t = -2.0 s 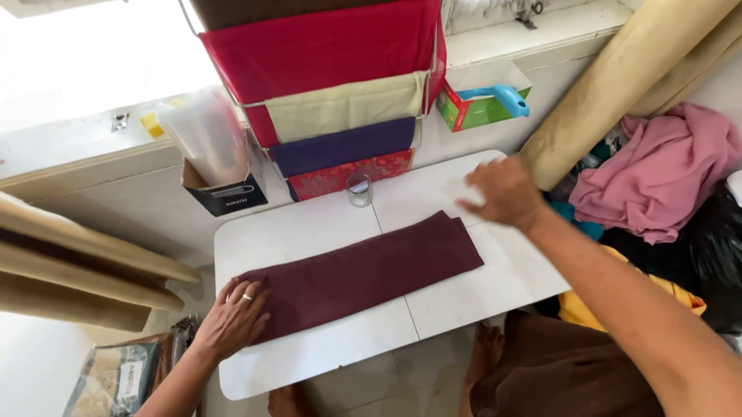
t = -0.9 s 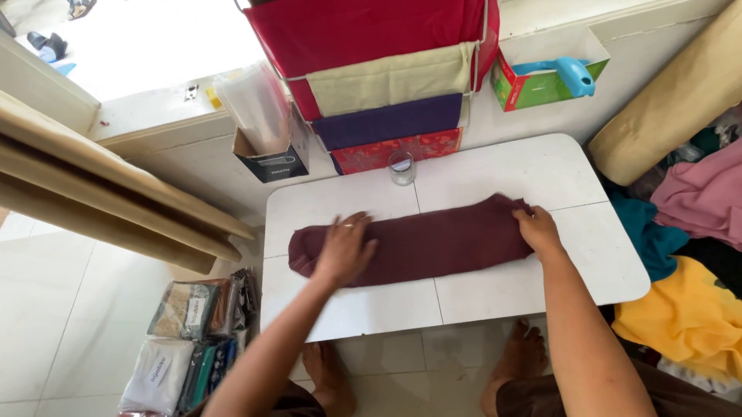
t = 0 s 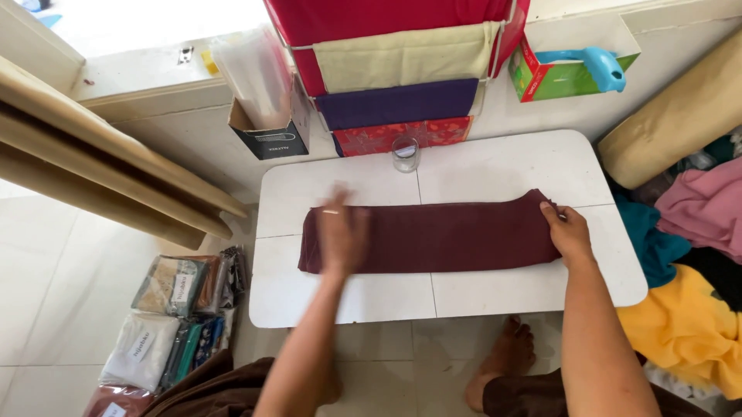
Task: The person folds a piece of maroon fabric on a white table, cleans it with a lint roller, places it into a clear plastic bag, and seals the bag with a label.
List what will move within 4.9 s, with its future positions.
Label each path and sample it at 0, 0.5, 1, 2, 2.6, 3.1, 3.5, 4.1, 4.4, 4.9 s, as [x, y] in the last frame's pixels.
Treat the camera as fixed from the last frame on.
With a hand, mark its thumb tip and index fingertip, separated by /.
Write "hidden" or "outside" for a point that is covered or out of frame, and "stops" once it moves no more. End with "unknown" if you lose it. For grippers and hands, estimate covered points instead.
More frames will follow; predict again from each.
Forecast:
maroon fabric: [429, 237] [441, 240] [392, 243] stops
blue lint roller: [586, 63] [586, 63] [586, 63] [586, 63] [575, 16] [406, 252] [326, 247] [365, 237] [419, 236] [424, 254]
left hand: [364, 214]/[353, 194] [462, 221]/[442, 198] [369, 217]/[364, 213] [347, 258]/[341, 214] [353, 264]/[363, 233] [332, 269]/[342, 242] [333, 252]/[340, 230] [345, 266]/[349, 239] [340, 267]/[347, 239] [339, 268]/[344, 241]
right hand: [540, 205]/[545, 211] [541, 181]/[546, 179] [401, 209]/[400, 201] [514, 85]/[538, 73] [579, 64]/[589, 30] [422, 249]/[417, 242] [339, 245]/[332, 237] [386, 238]/[379, 231] [435, 236]/[430, 230] [441, 252]/[433, 245]

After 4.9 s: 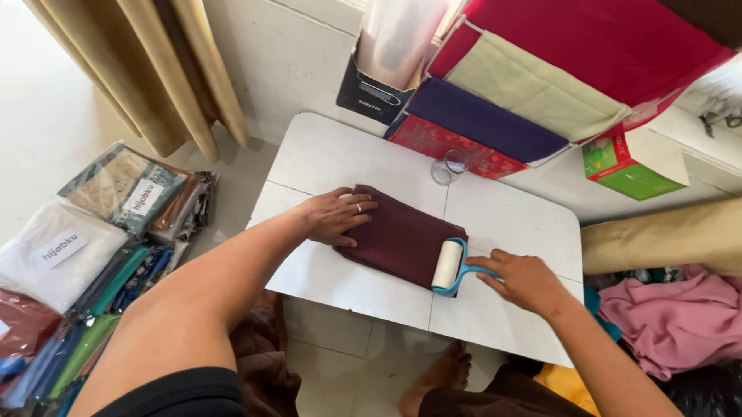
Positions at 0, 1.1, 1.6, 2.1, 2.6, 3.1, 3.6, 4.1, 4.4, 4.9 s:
blue lint roller: [458, 268] [393, 238] [488, 267] [410, 224] [362, 200] [723, 117] [705, 146] [719, 160] outside outside
left hand: [354, 246]/[367, 221] [349, 238]/[362, 216] [345, 242]/[360, 213] [346, 232]/[357, 204] [344, 218]/[353, 207] [369, 245]/[383, 216] [362, 243]/[380, 205] [379, 215]/[391, 190] [376, 217]/[400, 187] [370, 217]/[386, 204]
right hand: [479, 273]/[467, 263] [423, 250]/[409, 237] [512, 273]/[500, 263] [434, 229]/[423, 222] [390, 206]/[377, 197] [665, 172]/[696, 150] [678, 172]/[694, 161] [664, 169]/[695, 163] [510, 206]/[518, 183] [459, 247]/[453, 230]

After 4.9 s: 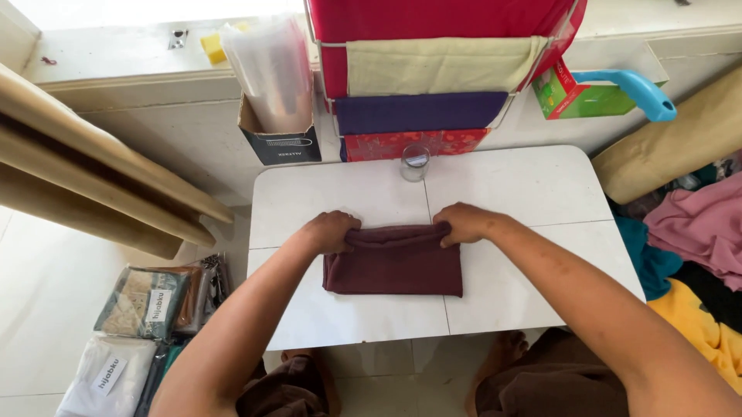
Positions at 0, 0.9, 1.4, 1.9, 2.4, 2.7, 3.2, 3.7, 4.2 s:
blue lint roller: [628, 88] [628, 88] [628, 88] [431, 190] [454, 261] [415, 270] [318, 298] [348, 269] [456, 254]
left hand: [348, 249]/[361, 229] [362, 280]/[361, 261] [363, 282]/[365, 250] [352, 286]/[351, 257] [349, 300]/[350, 260] [348, 300]/[350, 259] [324, 278]/[326, 257] [338, 292]/[336, 268] [339, 293]/[340, 263]
right hand: [443, 245]/[434, 229] [437, 273]/[428, 246] [584, 90]/[634, 54] [505, 186]/[498, 162] [490, 247]/[476, 241] [454, 260]/[439, 251] [357, 283]/[341, 275] [382, 259]/[370, 248] [485, 249]/[468, 240]

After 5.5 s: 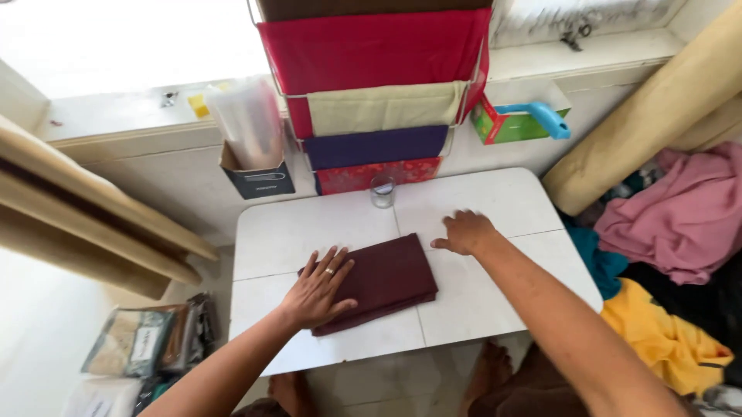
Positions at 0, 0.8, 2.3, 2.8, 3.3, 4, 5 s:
clear plastic bag: hidden hidden hidden hidden hidden [226, 118] [394, 241]
left hand: [361, 303]/[354, 261] [386, 250]/[369, 236] [382, 284]/[360, 257] [342, 266]/[329, 252] [282, 144]/[257, 144] [177, 101]/[198, 104] [376, 247]/[371, 220]
right hand: [433, 237]/[450, 219] [421, 259]/[435, 243] [365, 282]/[367, 251] [422, 275]/[420, 249] [390, 301]/[379, 262] [394, 278]/[386, 245] [424, 216]/[428, 179]

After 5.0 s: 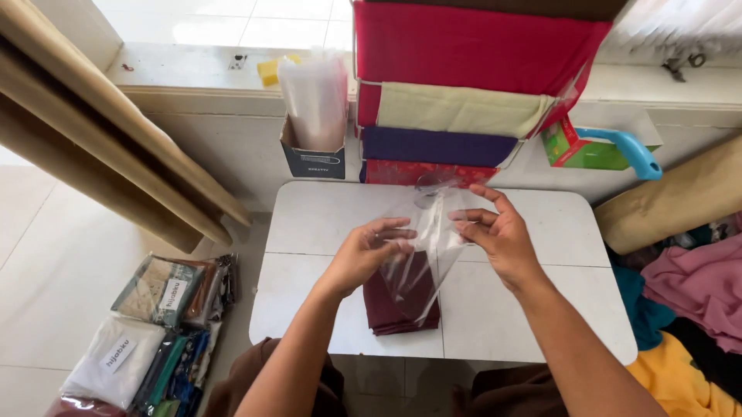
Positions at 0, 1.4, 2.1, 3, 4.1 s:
maroon fabric: [401, 295] [401, 295] [483, 263] [451, 277] [439, 258]
clear plastic bag: [424, 249] [329, 256] [376, 269] [350, 250] [350, 250]
left hand: [405, 252]/[403, 222] [312, 249]/[316, 248] [364, 253]/[378, 236] [419, 271]/[432, 253] [431, 268]/[436, 244]
right hand: [460, 228]/[470, 189] [404, 266]/[443, 253] [469, 260]/[483, 246] [516, 204]/[444, 227] [522, 217]/[426, 218]

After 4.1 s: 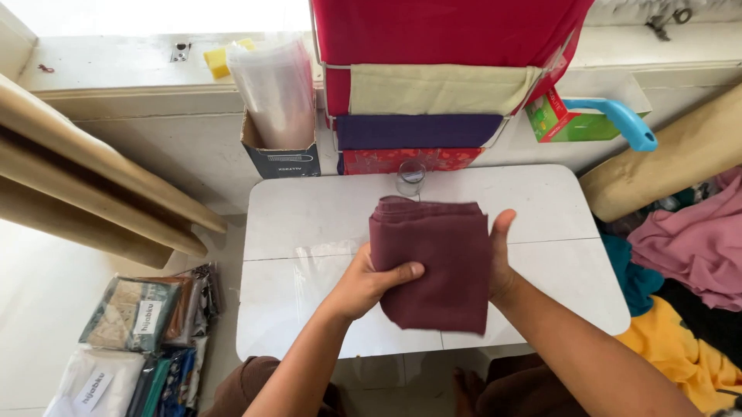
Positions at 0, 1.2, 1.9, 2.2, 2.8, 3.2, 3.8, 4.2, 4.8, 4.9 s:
maroon fabric: [432, 265] [429, 261] [425, 242] [422, 248] [416, 274] [395, 250] [434, 216] [438, 283] [450, 282] [450, 267]
clear plastic bag: [334, 273] [334, 273] [334, 273] [334, 273] [334, 273] [334, 273] [334, 273] [334, 273] [373, 284] [373, 286]
left hand: [423, 272]/[426, 244] [361, 229]/[404, 232] [396, 225]/[401, 218] [403, 246]/[394, 216] [391, 258]/[407, 249] [389, 247]/[391, 230] [466, 285]/[437, 234] [383, 270]/[379, 254] [374, 265]/[375, 260] [373, 264]/[375, 259]
right hand: [517, 210]/[414, 217] [431, 252]/[424, 232] [431, 223]/[428, 209] [434, 232]/[427, 211] [461, 269]/[436, 253] [389, 306]/[391, 224] [422, 208]/[425, 208] [436, 288]/[419, 273] [442, 284]/[433, 270] [443, 270]/[436, 256]

